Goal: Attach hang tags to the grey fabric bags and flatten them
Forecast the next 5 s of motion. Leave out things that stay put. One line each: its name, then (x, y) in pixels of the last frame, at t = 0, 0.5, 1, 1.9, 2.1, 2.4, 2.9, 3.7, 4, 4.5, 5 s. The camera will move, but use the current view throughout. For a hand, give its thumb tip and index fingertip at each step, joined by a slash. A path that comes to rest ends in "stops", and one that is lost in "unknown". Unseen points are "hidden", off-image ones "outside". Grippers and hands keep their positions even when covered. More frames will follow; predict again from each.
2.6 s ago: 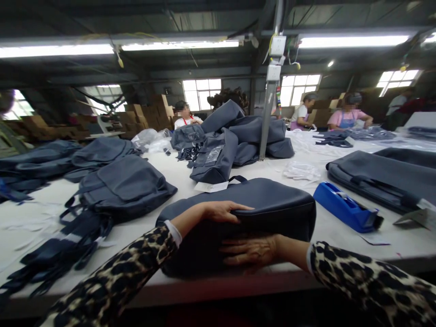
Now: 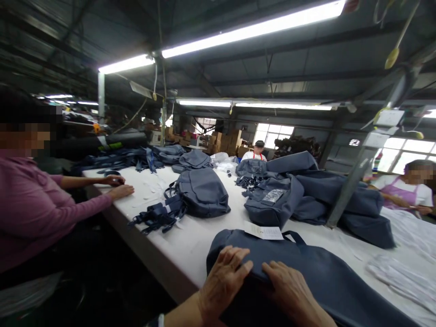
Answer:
grey fabric bag with hang tag: (293, 277) (282, 278) (288, 280) (290, 294) (289, 294) (289, 295) (286, 293) (297, 302) (299, 304) (299, 304) (307, 315)
left hand: (245, 274)/(250, 269) (223, 260)/(224, 254) (217, 254)/(220, 244) (256, 275)/(260, 257) (255, 278)/(259, 259) (255, 282)/(258, 264) outside outside outside/(292, 324) outside (300, 297)/(302, 294)
right hand: (271, 283)/(266, 273) (251, 259)/(252, 265) (252, 295)/(242, 287) outside/(325, 305) outside/(324, 317) outside outside outside outside outside outside

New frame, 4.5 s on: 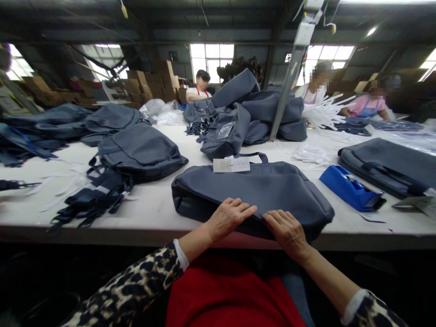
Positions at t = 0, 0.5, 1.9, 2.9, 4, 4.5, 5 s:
grey fabric bag with hang tag: (252, 196) (258, 199) (261, 181) (243, 197) (249, 181) (263, 175) (253, 174)
left hand: (247, 213)/(255, 209) (252, 192)/(253, 190) (249, 202)/(262, 152) (232, 227)/(237, 218) (274, 215)/(285, 198) (284, 192)/(287, 183) (287, 198)/(291, 194)
right hand: (267, 219)/(263, 217) (265, 232)/(254, 220) (289, 167)/(288, 161) (293, 219)/(277, 206) (324, 175)/(315, 184) (317, 178)/(307, 196) (304, 173)/(293, 187)

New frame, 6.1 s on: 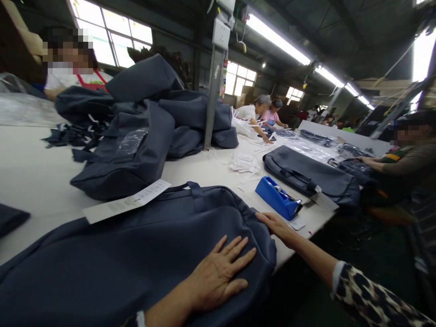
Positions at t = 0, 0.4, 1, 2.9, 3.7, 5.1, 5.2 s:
grey fabric bag with hang tag: (146, 259) (155, 257) (150, 256) (180, 227) (151, 259) (147, 263) (149, 266)
left hand: (247, 286)/(257, 251) (250, 292)/(255, 246) (241, 271)/(240, 228) (247, 279)/(263, 265) (252, 316)/(263, 263) (242, 287)/(245, 245) (242, 288)/(245, 245)
right hand: (255, 215)/(255, 226) (278, 249)/(268, 240) (261, 242)/(264, 243) (267, 252)/(263, 256) (278, 248)/(282, 258) (235, 252)/(236, 228) (236, 253)/(237, 228)

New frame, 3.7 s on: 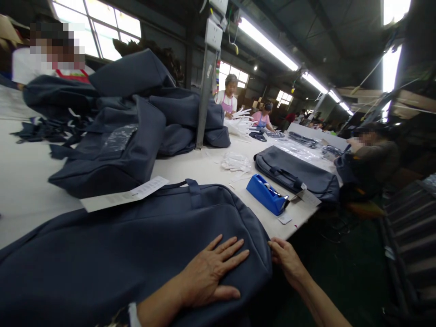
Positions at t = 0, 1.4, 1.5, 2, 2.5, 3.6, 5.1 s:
grey fabric bag with hang tag: (140, 254) (136, 258) (138, 261) (140, 273) (162, 262) (118, 278) hidden
left hand: (240, 300)/(250, 253) (231, 277)/(235, 238) (231, 278)/(235, 238) (216, 304)/(219, 253) outside/(154, 306) outside unknown
right hand: (265, 239)/(268, 248) (225, 244)/(227, 222) (226, 246)/(227, 223) (225, 239)/(224, 219) (183, 291)/(171, 267) outside unknown

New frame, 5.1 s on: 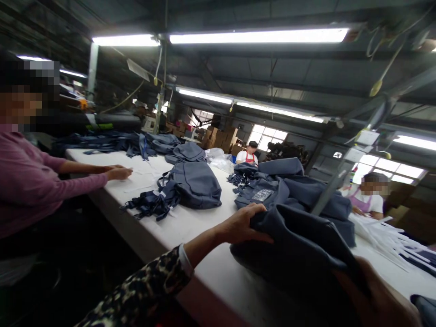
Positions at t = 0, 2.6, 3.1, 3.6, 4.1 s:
grey fabric bag with hang tag: (303, 263) (371, 260) (380, 272) (386, 280) (380, 303)
left hand: (273, 245)/(269, 221) (339, 239)/(328, 234) (256, 168)/(255, 175) (349, 225)/(329, 228) (363, 258)/(336, 255)

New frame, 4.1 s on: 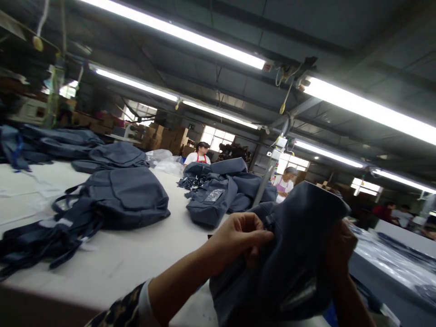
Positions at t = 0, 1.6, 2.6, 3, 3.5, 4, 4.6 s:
grey fabric bag with hang tag: (286, 259) (270, 226) (251, 277) (235, 271) (245, 269) (231, 257) (224, 254)
left hand: (273, 233)/(260, 236) (265, 137)/(256, 140) (233, 281)/(240, 275) (233, 296)/(241, 274) (231, 297)/(237, 275) (217, 303)/(218, 279) (179, 295)/(183, 292)

